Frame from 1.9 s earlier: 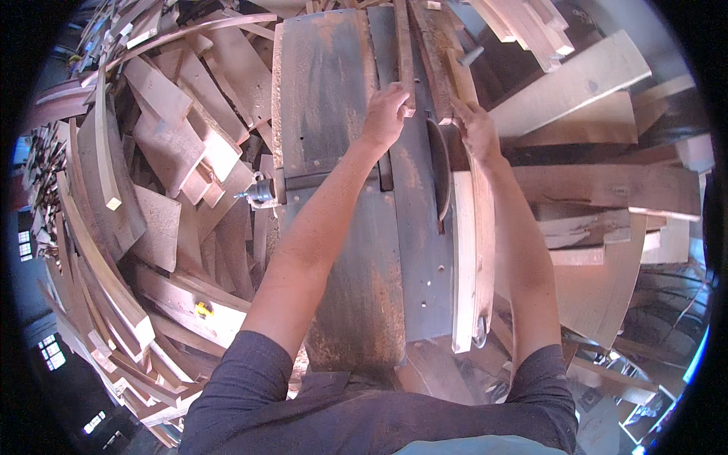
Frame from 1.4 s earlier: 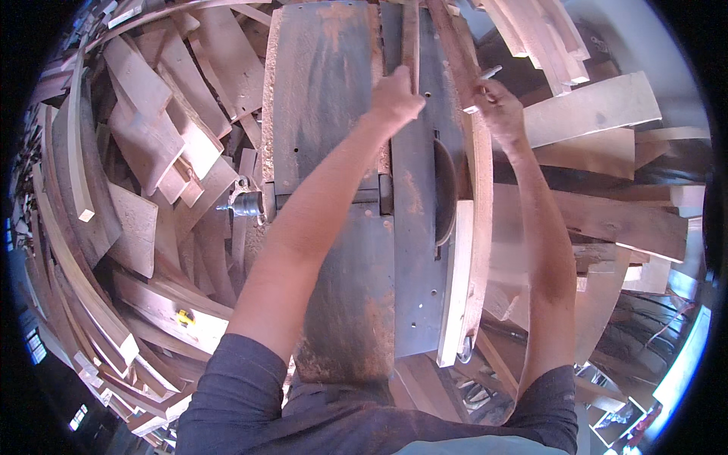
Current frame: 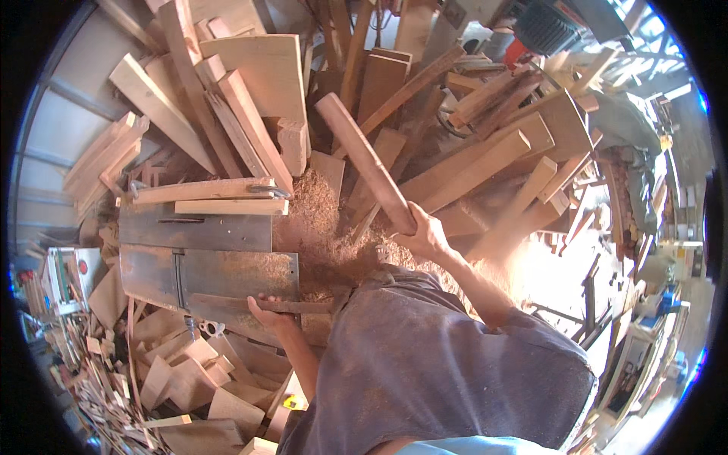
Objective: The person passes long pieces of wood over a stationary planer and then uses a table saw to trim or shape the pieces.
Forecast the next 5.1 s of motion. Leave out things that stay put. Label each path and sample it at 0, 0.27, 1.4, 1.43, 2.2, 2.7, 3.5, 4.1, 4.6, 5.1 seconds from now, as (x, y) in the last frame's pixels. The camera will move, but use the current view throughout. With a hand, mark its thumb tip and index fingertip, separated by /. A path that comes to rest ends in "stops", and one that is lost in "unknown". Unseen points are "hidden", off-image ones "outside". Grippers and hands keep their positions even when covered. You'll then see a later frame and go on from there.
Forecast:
reddish wooden strip with dark knots: (264, 305) (262, 301) (251, 359) (249, 360) (229, 346) (250, 352) (246, 309) (242, 313) stops
reddish-brown wooden strip: (367, 163) (450, 133) (239, 271) (236, 272) (238, 269) (249, 279) (247, 281) (230, 282) (228, 278) (208, 276)
left hand: (246, 298)/(261, 298) (245, 294)/(259, 295) (252, 361)/(252, 354) (251, 363)/(250, 356) (228, 348)/(230, 340) (246, 347)/(249, 346) (258, 301)/(249, 314) (251, 315)/(244, 325) (270, 338)/(264, 347) (288, 343)/(285, 354)
right hand: (399, 235)/(408, 200) (435, 205)/(454, 183) (281, 276)/(275, 264) (276, 278)/(270, 267) (260, 263)/(263, 278) (276, 277)/(276, 274) (289, 282)/(277, 270) (250, 287)/(233, 274) (241, 279)/(227, 273) (215, 280)/(203, 274)

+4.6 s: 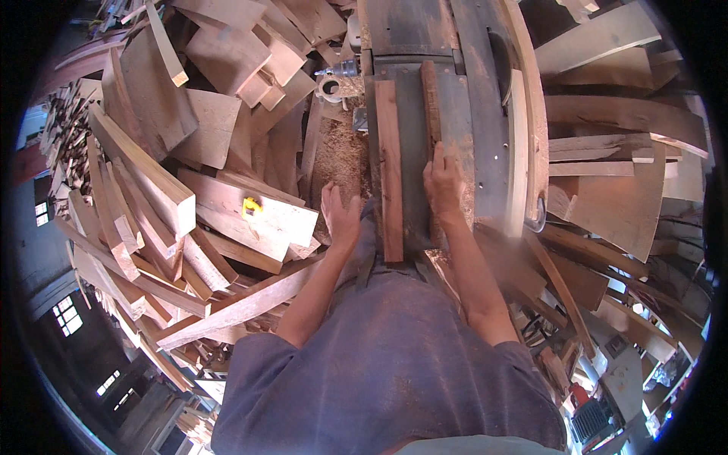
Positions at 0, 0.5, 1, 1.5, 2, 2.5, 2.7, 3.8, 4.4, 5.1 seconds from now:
reddish-brown wooden strip: (433, 142) (432, 110) (430, 59) (430, 18) (440, 126) (437, 115) (434, 78) (439, 15) (435, 165) (429, 78)
left hand: (356, 199)/(337, 187) (347, 216)/(327, 208) (341, 227)/(324, 221) (325, 237)/(314, 236) (346, 230)/(331, 223) (351, 230)/(336, 225) (343, 230)/(331, 226) (328, 225)/(318, 223) (343, 227)/(328, 216) (339, 225)/(327, 222)
right hand: (433, 163)/(442, 143) (428, 121)/(435, 103) (427, 56)/(432, 41) (422, 13)/(427, 5) (440, 140)/(447, 120) (435, 128)/(442, 108) (431, 82)/(439, 64) (432, 24)/(438, 9) (433, 197)/(441, 176) (427, 94)/(434, 72)

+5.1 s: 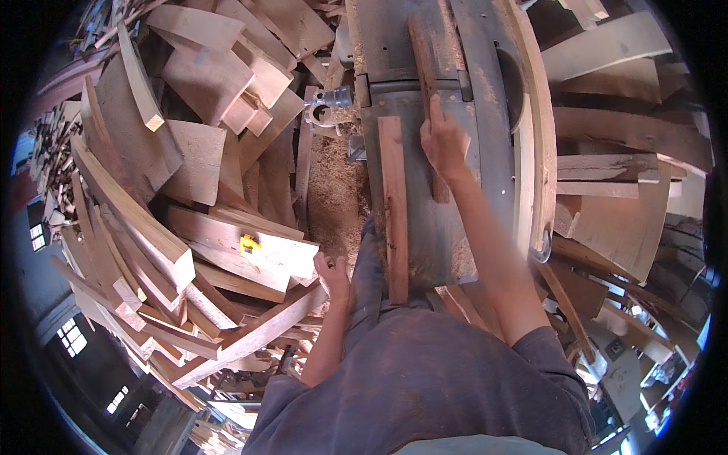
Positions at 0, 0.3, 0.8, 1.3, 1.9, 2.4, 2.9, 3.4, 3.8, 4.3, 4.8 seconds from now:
reddish wooden strip with dark knots: (395, 208) (395, 208) (395, 208) (395, 208) (395, 208) (395, 208) (395, 208) (396, 216) (407, 214) (468, 264) (456, 249)
reddish-brown wooden strip: (431, 105) (430, 62) (437, 17) (449, 188) (443, 267) (432, 272) (407, 270) (364, 273) (368, 264) (393, 237) (389, 241)
left hand: (341, 259)/(328, 256) (341, 255)/(329, 251) (335, 253)/(322, 249) (375, 204)/(374, 191) (449, 270)/(444, 248) (406, 251)/(443, 247) (365, 242)/(414, 247) (318, 248)/(357, 247) (318, 238)/(351, 231) (353, 209)/(376, 201) (352, 214)/(376, 210)
right hand: (429, 123)/(436, 98) (426, 63)/(433, 42) (430, 12)/outside (472, 196)/(448, 189) (506, 246)/(523, 243) (515, 252)/(529, 253) (443, 284)/(440, 274) (396, 256)/(417, 235) (415, 255)/(420, 237) (487, 285)/(471, 277) (455, 278)/(461, 261)

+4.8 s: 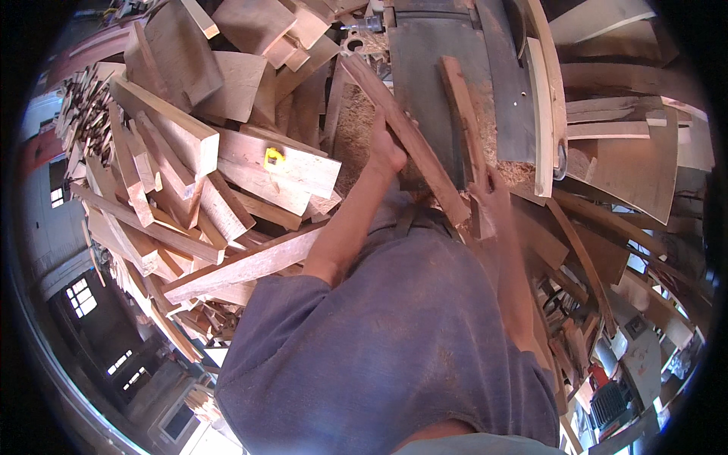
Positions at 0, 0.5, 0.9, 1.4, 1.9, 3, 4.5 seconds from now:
reddish wooden strip with dark knots: (471, 142) (418, 114) (419, 127) (421, 127) (421, 127) (421, 127) (426, 118)
reddish-brown wooden strip: (407, 136) (406, 123) (465, 112) (459, 100) (457, 68) (454, 8) (372, 144)
left hand: (374, 107)/(396, 106) (384, 94)/(411, 92) (431, 93)/(434, 96) (362, 160)/(360, 160) (359, 159)/(357, 158) (359, 158)/(361, 162) (368, 128)/(373, 131)
right hand: (472, 181)/(478, 170) (448, 148)/(455, 132) (465, 131)/(472, 107) (461, 122)/(463, 102) (458, 88)/(461, 69) outside (422, 164)/(441, 156)

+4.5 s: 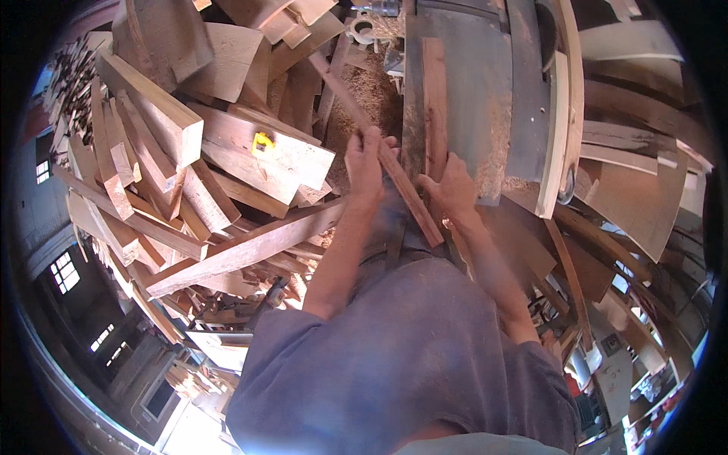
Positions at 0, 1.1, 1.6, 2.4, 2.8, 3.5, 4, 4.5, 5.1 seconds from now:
reddish wooden strip with dark knots: (436, 119) (489, 156) (494, 151) (478, 113) (472, 104) (472, 78) (476, 43) (476, 6) outside
reddish-brown wooden strip: (379, 148) (427, 125) (427, 125) (427, 129) (423, 128) (425, 125) (426, 121) stops
left hand: (375, 128)/(379, 131) (490, 150)/(493, 148) (504, 158)/(499, 156) (438, 115)/(427, 95) (432, 101)/(422, 83) (433, 104)/(423, 84) (435, 106)/(425, 89) (436, 111)/(426, 95) (438, 115)/(428, 99)
right hand: (427, 171)/(448, 164) (501, 190)/(482, 188) (504, 177)/(485, 178) (468, 153)/(484, 131) (466, 145)/(480, 123) (468, 112)/(480, 89) (472, 63)/(482, 43) (473, 9)/outside outside

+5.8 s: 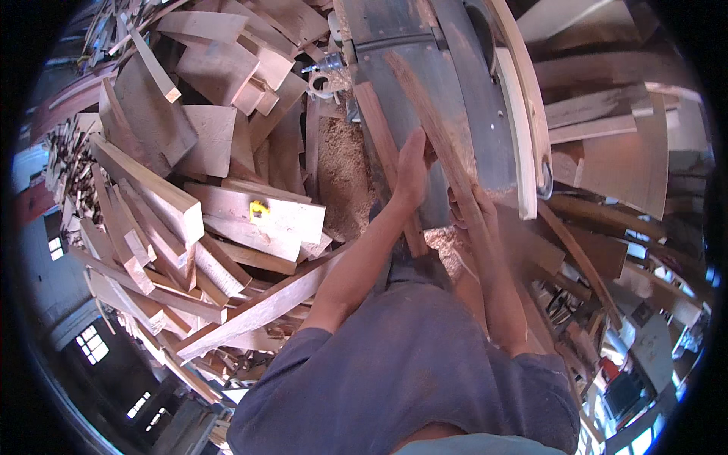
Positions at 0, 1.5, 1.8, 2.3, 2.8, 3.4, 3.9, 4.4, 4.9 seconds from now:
reddish wooden strip with dark knots: (447, 154) (422, 131) (421, 121) (418, 103) (413, 75) (406, 42) (401, 25) (397, 21) (394, 12)
left hand: (421, 134)/(428, 134) (441, 103)/(421, 81) (442, 94)/(421, 72) (439, 73)/(415, 52) (429, 41)/(406, 23) (408, 10)/outside outside outside outside
right hand: (479, 184)/(455, 179) (438, 215)/(428, 227) (437, 205)/(428, 218) (435, 183)/(427, 200) (431, 148)/(423, 167) (426, 103)/(418, 122) (424, 89)/(415, 107) (443, 180)/(436, 192) (452, 194)/(443, 205)

